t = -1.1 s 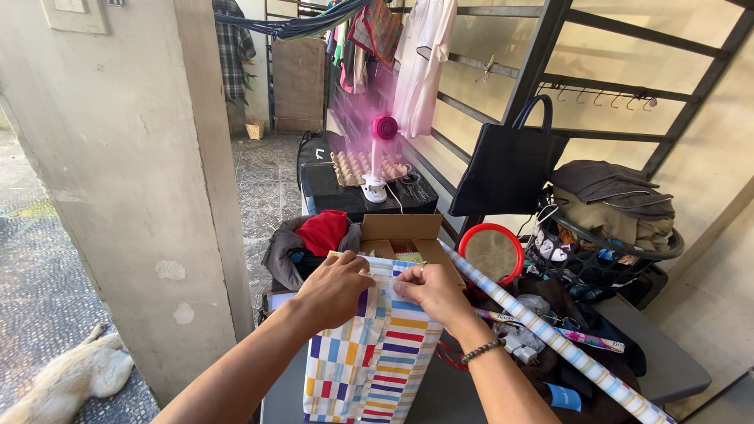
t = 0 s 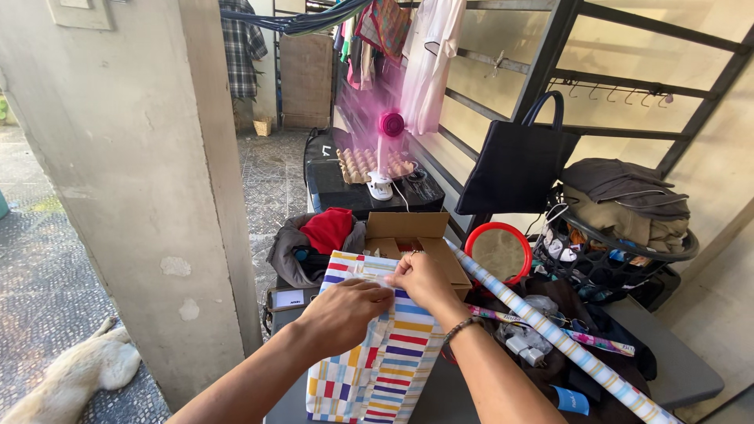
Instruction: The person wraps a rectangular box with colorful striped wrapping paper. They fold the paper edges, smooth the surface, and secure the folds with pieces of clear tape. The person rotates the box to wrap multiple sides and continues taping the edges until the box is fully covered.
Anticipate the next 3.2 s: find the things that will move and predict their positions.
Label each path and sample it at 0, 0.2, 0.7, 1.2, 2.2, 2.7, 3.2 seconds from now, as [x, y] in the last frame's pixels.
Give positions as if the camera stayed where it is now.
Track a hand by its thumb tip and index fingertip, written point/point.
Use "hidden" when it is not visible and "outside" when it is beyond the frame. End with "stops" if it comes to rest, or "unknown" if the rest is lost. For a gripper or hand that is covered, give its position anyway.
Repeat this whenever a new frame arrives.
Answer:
box wrapped in colorful striped paper: [373, 342] [374, 339] [371, 339] [375, 324] hidden hidden hidden
left hand: [366, 316]/[388, 301] [362, 317]/[387, 303] [380, 302]/[402, 282] [391, 268]/[402, 267] [361, 252]/[371, 248] [368, 252]/[365, 255] [363, 246]/[359, 253]
right hand: [388, 276]/[397, 277] [433, 253]/[426, 251] [424, 294]/[409, 280] [424, 256]/[412, 257] [374, 250]/[373, 238] [382, 243]/[379, 239] [370, 240]/[370, 239]

